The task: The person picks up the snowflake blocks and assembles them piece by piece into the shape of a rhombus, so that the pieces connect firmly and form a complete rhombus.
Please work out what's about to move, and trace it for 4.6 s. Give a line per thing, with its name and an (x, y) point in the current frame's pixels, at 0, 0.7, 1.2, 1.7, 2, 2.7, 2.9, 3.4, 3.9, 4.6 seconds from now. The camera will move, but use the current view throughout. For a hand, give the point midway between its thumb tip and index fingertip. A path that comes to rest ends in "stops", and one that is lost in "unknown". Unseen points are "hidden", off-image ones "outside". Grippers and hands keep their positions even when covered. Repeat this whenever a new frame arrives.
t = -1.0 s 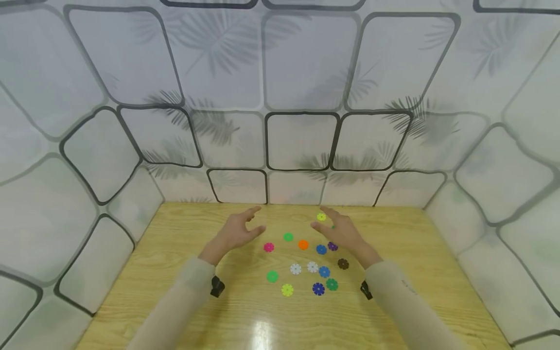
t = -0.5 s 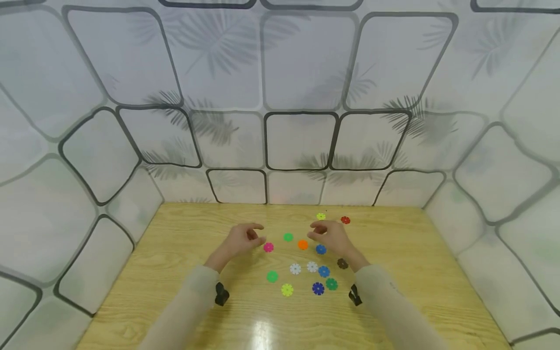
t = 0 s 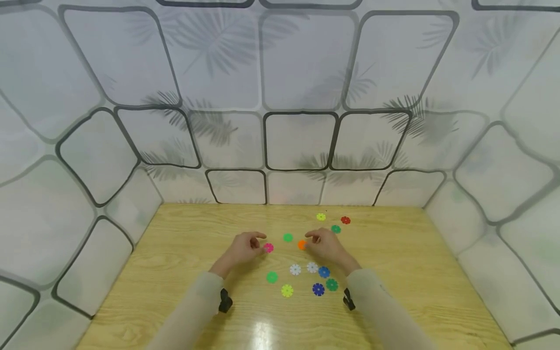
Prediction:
pink snowflake block: (269, 248) (269, 247) (268, 248) (270, 247) (270, 243) (274, 232) (275, 230) (279, 228) stops
orange snowflake block: (302, 245) (302, 244) (302, 244) (300, 244) (299, 243) (297, 234) (296, 232) (291, 230) stops
left hand: (265, 244) (268, 247) (268, 247) (270, 247) (269, 241) (273, 228) (274, 227) (278, 225) stops
right hand: (305, 241) (302, 243) (301, 243) (300, 245) (300, 243) (297, 234) (295, 233) (291, 230) (290, 229) (289, 225)

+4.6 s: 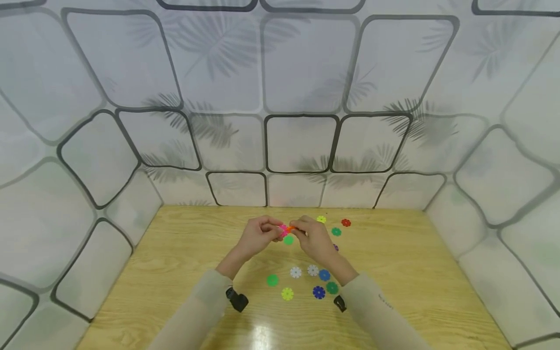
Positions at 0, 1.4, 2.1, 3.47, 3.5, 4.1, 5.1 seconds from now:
blue snowflake block: hidden (320, 253) (321, 252) (314, 240) (313, 240) (308, 229) (300, 225)
right hand: (289, 228) (320, 245) (319, 251) (313, 237) (312, 237) (307, 226) (299, 221)

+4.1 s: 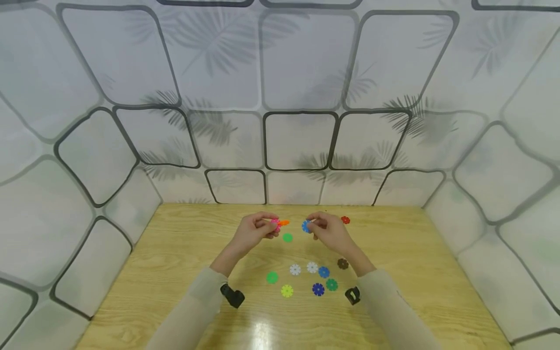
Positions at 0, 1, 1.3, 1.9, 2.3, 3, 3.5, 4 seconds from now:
blue snowflake block: (307, 227) (300, 223) (298, 223) (298, 224) (297, 225) (294, 227) stops
left hand: (279, 221) (281, 221) (282, 222) (284, 223) (284, 224) (292, 225) stops
right hand: (306, 224) (299, 219) (297, 219) (297, 219) (296, 220) (294, 223) (300, 220) (322, 223)

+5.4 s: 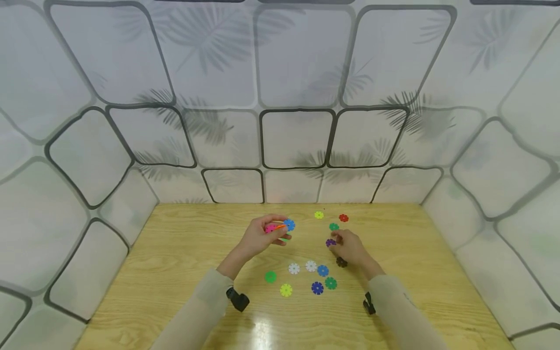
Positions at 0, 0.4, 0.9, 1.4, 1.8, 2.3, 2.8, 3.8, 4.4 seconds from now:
purple snowflake block: (331, 243) (331, 242) (325, 232) (314, 224) (310, 222) (304, 222) (301, 222) stops
right hand: (329, 242) (330, 242) (326, 232) (315, 225) (310, 222) (304, 222) (301, 223) stops

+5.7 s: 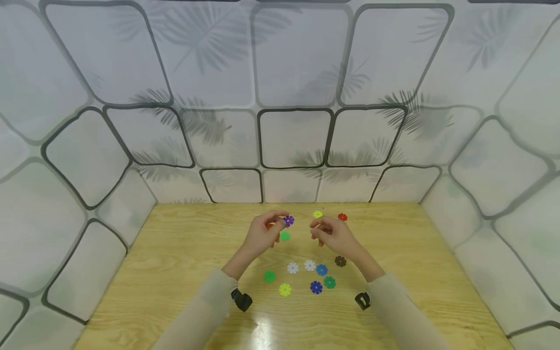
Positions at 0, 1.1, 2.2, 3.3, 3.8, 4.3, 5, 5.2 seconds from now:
blue snowflake block: (321, 269) (321, 269) (321, 269) (310, 230) (308, 224) (306, 222) stops
right hand: (310, 229) (320, 265) (321, 266) (312, 231) (310, 224) (307, 223) stops

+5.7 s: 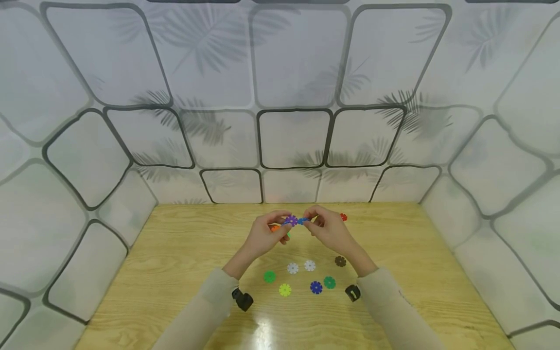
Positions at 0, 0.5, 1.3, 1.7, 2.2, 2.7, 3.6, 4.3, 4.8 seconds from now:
orange snowflake block: (275, 228) (276, 228) (276, 228) (277, 228) (275, 228) (276, 227) (284, 242) (280, 242) (279, 240)
blue snowflake block: (303, 221) (303, 220) (302, 218) (302, 217) (301, 217) (301, 216) (297, 222) (292, 215) (290, 214)
right hand: (303, 222) (303, 222) (303, 219) (302, 218) (300, 217) (300, 217) (298, 221) (305, 235) (305, 255)

